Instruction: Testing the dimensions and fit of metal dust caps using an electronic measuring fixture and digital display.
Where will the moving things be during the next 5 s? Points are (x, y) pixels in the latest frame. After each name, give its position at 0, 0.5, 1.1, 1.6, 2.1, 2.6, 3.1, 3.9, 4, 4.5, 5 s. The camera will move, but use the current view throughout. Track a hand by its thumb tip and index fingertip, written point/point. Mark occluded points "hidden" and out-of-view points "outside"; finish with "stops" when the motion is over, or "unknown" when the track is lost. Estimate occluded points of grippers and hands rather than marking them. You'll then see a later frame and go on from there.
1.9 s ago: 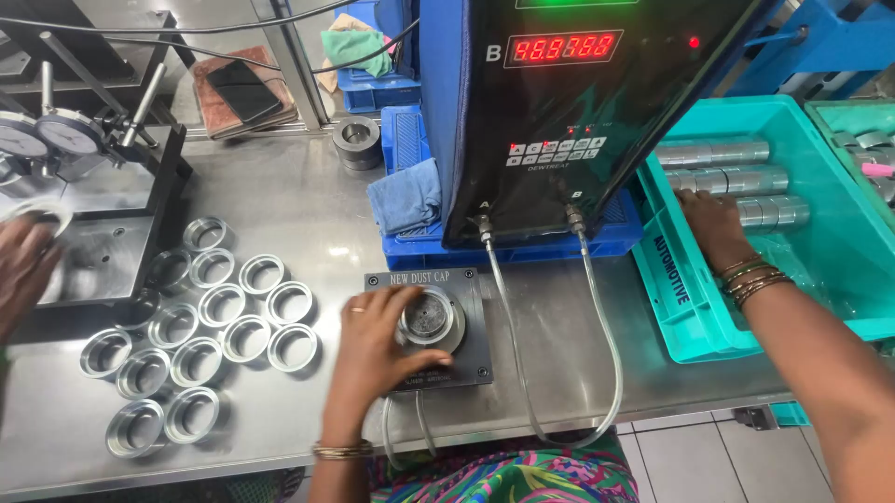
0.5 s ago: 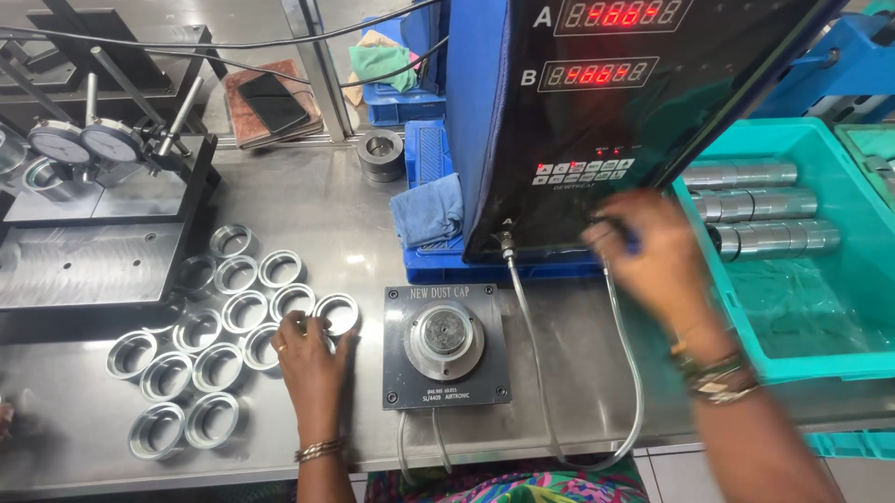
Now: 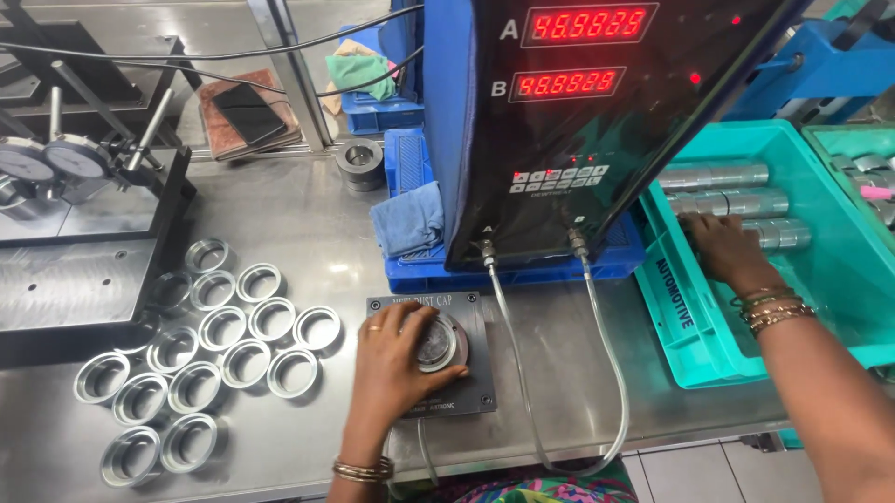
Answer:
silver metal dust cap: (435, 344) (435, 340) (328, 331) (338, 361) (311, 327) (307, 280) stops
silver metal dust cap: hidden (720, 208) (434, 335) (428, 341) (428, 341) (430, 331) (433, 325) (338, 374) (340, 368) (317, 324) (308, 320)
silver metal dust cap: hidden hidden hidden hidden hidden (746, 199) (550, 287) (433, 338) (433, 338) (433, 338) (440, 337)
left hand: (465, 371)/(433, 310) (470, 375)/(429, 303) (370, 334)/(328, 343) (370, 377)/(334, 351) (338, 342)/(313, 332) (444, 372)/(403, 309) (466, 345)/(430, 307) (373, 392)/(339, 359) (367, 388)/(334, 355) (343, 341)/(314, 337) (457, 380)/(424, 315)
right hand: (688, 254)/(683, 219) (697, 226)/(726, 194) (417, 376)/(422, 312) (557, 243)/(568, 223) (698, 269)/(692, 240) (715, 218)/(743, 179) (531, 312)/(533, 254) (681, 196)/(698, 191) (726, 216)/(745, 201) (731, 265)/(726, 215) (726, 261)/(741, 214)

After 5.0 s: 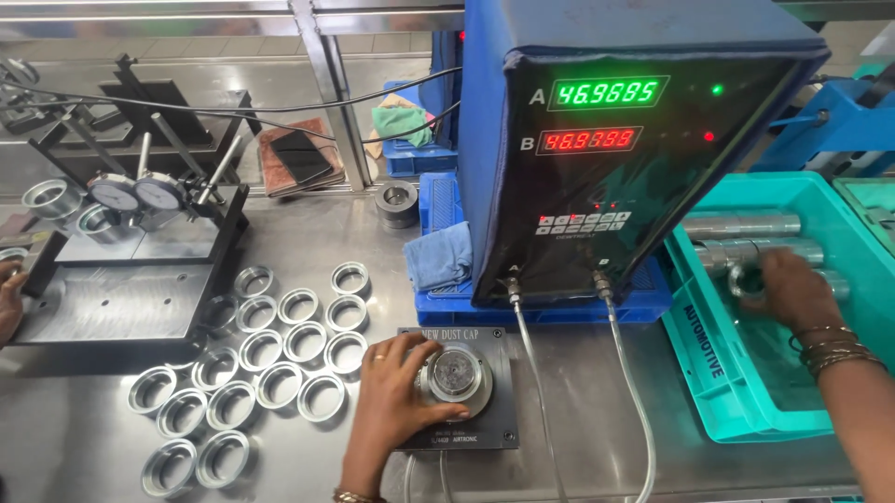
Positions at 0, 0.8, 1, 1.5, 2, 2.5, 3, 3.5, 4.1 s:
silver metal dust cap: (453, 372) (398, 345) (343, 378) (358, 405) (340, 381) (327, 378) stops
silver metal dust cap: (750, 281) (476, 353) (445, 371) (440, 373) (440, 373) (447, 375) (444, 373) (450, 376) (336, 380)
silver metal dust cap: hidden hidden hidden hidden hidden hidden (773, 298) (788, 287) (428, 384)
silver metal dust cap: (322, 398) (322, 398) (322, 398) (322, 398) (284, 403) (276, 413) stops
left hand: (467, 415)/(438, 349) (434, 362)/(394, 354) (375, 388)/(337, 367) (386, 421)/(358, 385) (366, 387)/(330, 378) (488, 404)/(444, 342) (458, 418)/(420, 342) (475, 415)/(446, 344) (365, 385)/(321, 376)
right hand: (744, 308)/(757, 261) (466, 388)/(473, 317) (435, 410)/(440, 339) (456, 397)/(443, 331) (523, 325)/(521, 307) (736, 296)/(746, 265) (762, 307)/(790, 318) (796, 279)/(805, 266) (412, 414)/(410, 361)

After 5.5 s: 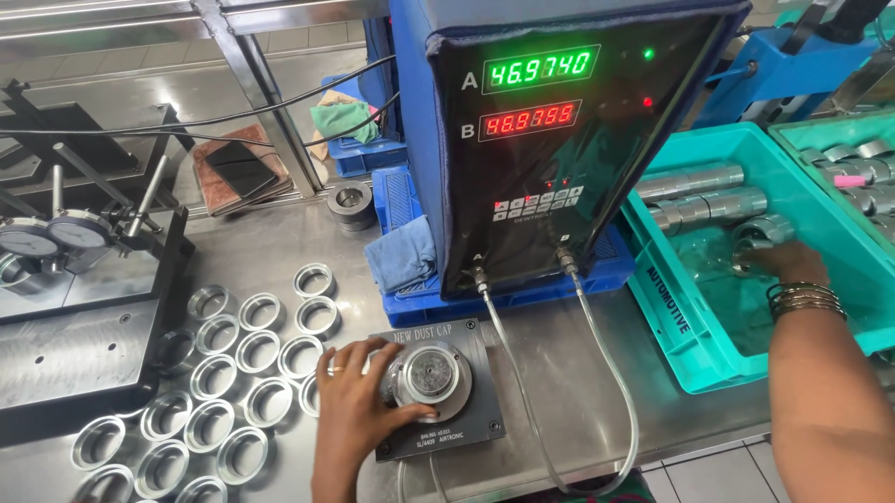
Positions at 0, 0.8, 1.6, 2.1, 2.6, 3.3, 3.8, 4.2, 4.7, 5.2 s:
silver metal dust cap: (315, 397) (315, 397) (315, 397) (315, 397) (315, 397) (300, 392) (291, 389) (277, 379) stops
silver metal dust cap: (429, 374) (361, 392) (317, 449) (268, 435) stops
silver metal dust cap: (748, 254) (486, 342) (426, 378) (423, 380) (430, 373) (333, 384) (336, 412) (313, 411) (302, 408) (302, 408)
silver metal dust cap: hidden (743, 237) (744, 235) (744, 234) (762, 244) (765, 236) (505, 321) (406, 388) (424, 375) (432, 375)
silver metal dust cap: hidden hidden hidden hidden hidden hidden (747, 242) (747, 242) (767, 233) (775, 229)
left hand: (436, 419)/(403, 344) (427, 383)/(376, 393) (359, 451)/(322, 435) (432, 399)/(395, 373) (431, 415)/(389, 348) (367, 393)/(324, 404) (359, 410)/(324, 386) (338, 412)/(301, 384) (379, 398)/(350, 372) (436, 420)/(397, 338)
right hand: (738, 260)/(778, 256) (465, 367)/(475, 322) (687, 178)/(680, 173) (746, 236)/(765, 227) (750, 248)/(787, 225) (760, 221)/(761, 223) (479, 352)/(489, 304) (397, 418)/(391, 380) (743, 163)/(742, 165) (749, 231)/(782, 211)

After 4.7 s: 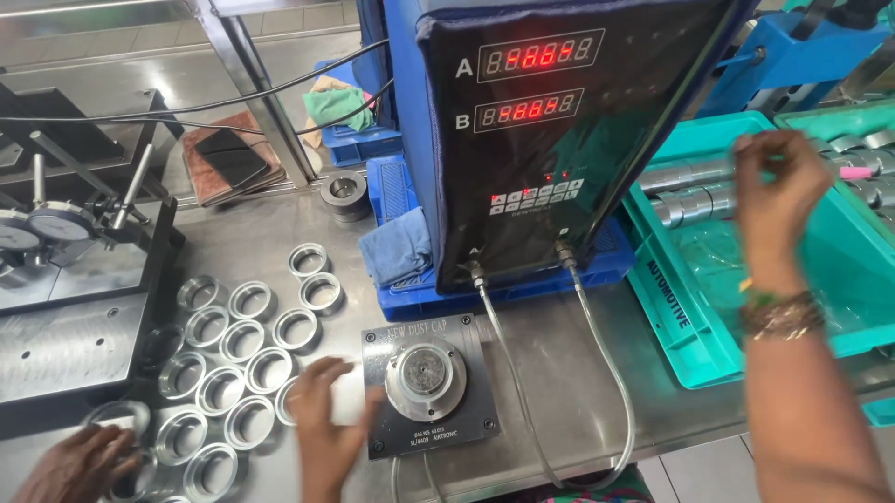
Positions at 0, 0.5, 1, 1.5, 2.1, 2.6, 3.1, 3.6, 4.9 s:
silver metal dust cap: (424, 370) (432, 371) (433, 367) (322, 388) (350, 402) (344, 372) (336, 361) stops
silver metal dust cap: (771, 228) (779, 224) (768, 245) (793, 224) (415, 366) (423, 367) (431, 374) stops
silver metal dust cap: hidden hidden hidden hidden hidden hidden hidden (717, 174) (564, 314)
left hand: (379, 393)/(349, 367) (436, 416)/(397, 333) (467, 387)/(427, 333) (354, 388)/(316, 388) (376, 409)/(354, 381) (356, 393)/(334, 363) (468, 399)/(429, 339) (468, 405)/(418, 347) (460, 398)/(419, 336)
right hand: (749, 157)/(748, 159) (752, 226)/(786, 206) (751, 239)/(795, 240) (773, 211)/(800, 197) (393, 414)/(389, 366) (666, 178)/(670, 175) (643, 237)/(633, 207) (683, 189)/(734, 149) (547, 344)/(557, 282)

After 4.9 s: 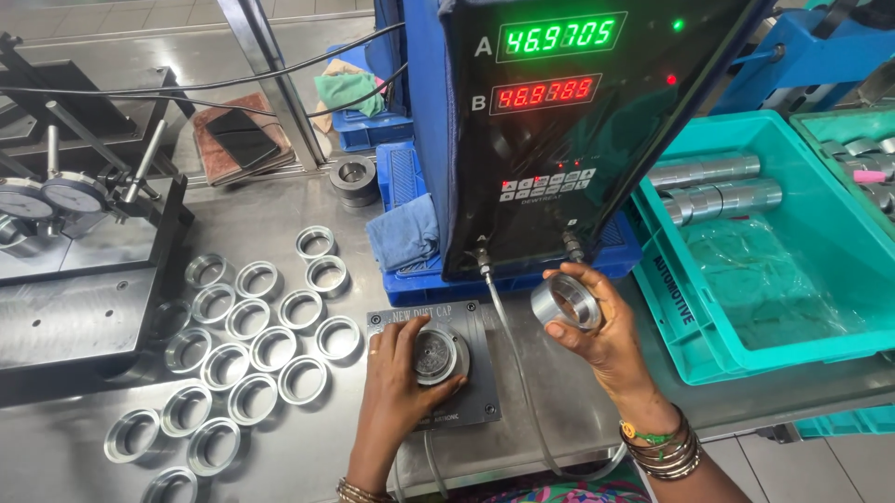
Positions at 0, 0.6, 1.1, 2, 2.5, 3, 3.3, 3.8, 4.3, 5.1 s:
silver metal dust cap: (253, 398) (253, 398) (253, 398) (253, 398) (253, 398) (253, 398) (253, 398) (228, 398) (170, 405) (170, 405)
silver metal dust cap: (302, 380) (302, 380) (302, 380) (302, 380) (302, 380) (302, 380) (302, 380) (284, 380) (245, 377) (215, 381)
silver metal dust cap: (431, 355) (324, 393) (340, 416) (261, 455) (261, 455) (261, 455) (261, 455) (208, 453) (151, 462) (151, 462)
silver metal dust cap: (566, 303) (428, 346) (440, 356) (436, 353) (422, 347) (330, 396) (336, 413) (279, 429) (203, 433) (208, 437)
silver metal dust cap: hidden hidden hidden (681, 189) (575, 297) (433, 351) stops
left hand: (461, 381)/(423, 317) (361, 397)/(316, 398) (368, 419)/(326, 387) (457, 390)/(441, 331) (455, 374)/(413, 348) (356, 398)/(315, 385) (368, 414)/(335, 390) (303, 419)/(302, 395) (271, 401)/(265, 388) (464, 375)/(430, 325)
right hand: (551, 330)/(563, 270) (411, 387)/(412, 317) (725, 192)/(721, 182) (662, 209)/(694, 169) (560, 323)/(572, 264) (422, 398)/(424, 313) (636, 205)/(640, 204) (669, 228)/(662, 197) (679, 218)/(683, 206) (514, 341)/(524, 277)

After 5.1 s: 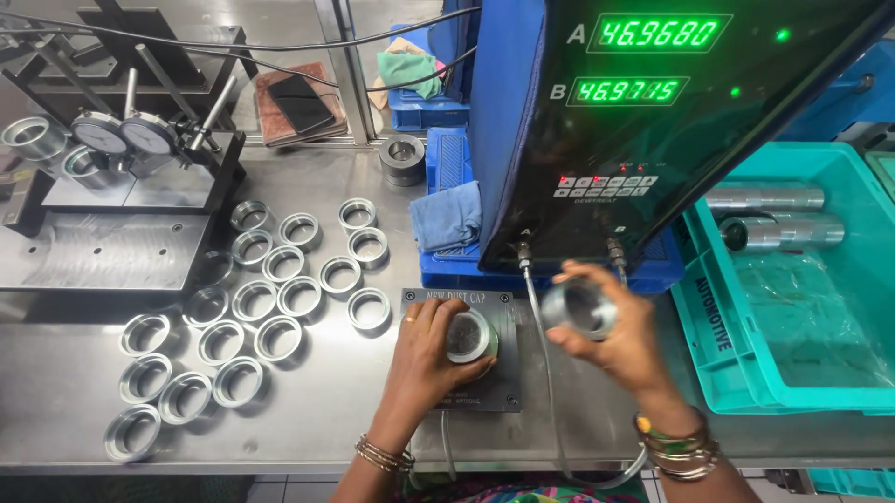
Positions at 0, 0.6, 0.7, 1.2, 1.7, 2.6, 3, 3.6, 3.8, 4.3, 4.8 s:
silver metal dust cap: (466, 335) (325, 360) (319, 365) (286, 349) stops
silver metal dust cap: (580, 307) (460, 337) (460, 337) (460, 337) (460, 337) (340, 336) (341, 344) (331, 327) stops
silver metal dust cap: (737, 233) (737, 233) (737, 233) (734, 234) (748, 236) (459, 332) (457, 333) (462, 344) (456, 344) (463, 346) (355, 325)
silver metal dust cap: hidden hidden hidden hidden hidden (740, 233) (744, 235) (746, 237) (766, 236) (808, 228) (474, 331)
left hand: (492, 361)/(464, 308) (356, 365)/(317, 378) (351, 370)/(313, 380) (414, 339)/(380, 304) (452, 375)/(419, 306) (370, 336)/(328, 356) (370, 354)/(336, 353) (505, 373)/(466, 314) (466, 381)/(433, 311) (497, 372)/(468, 315) (392, 327)/(346, 348)
right hand: (549, 335)/(566, 274) (456, 382)/(470, 274) (527, 305)/(548, 240) (711, 255)/(723, 211) (721, 254)/(747, 218) (440, 366)/(449, 304) (648, 211)/(657, 211) (721, 244)/(740, 220) (748, 250)/(774, 234) (810, 221)/(809, 218) (463, 352)/(476, 304)

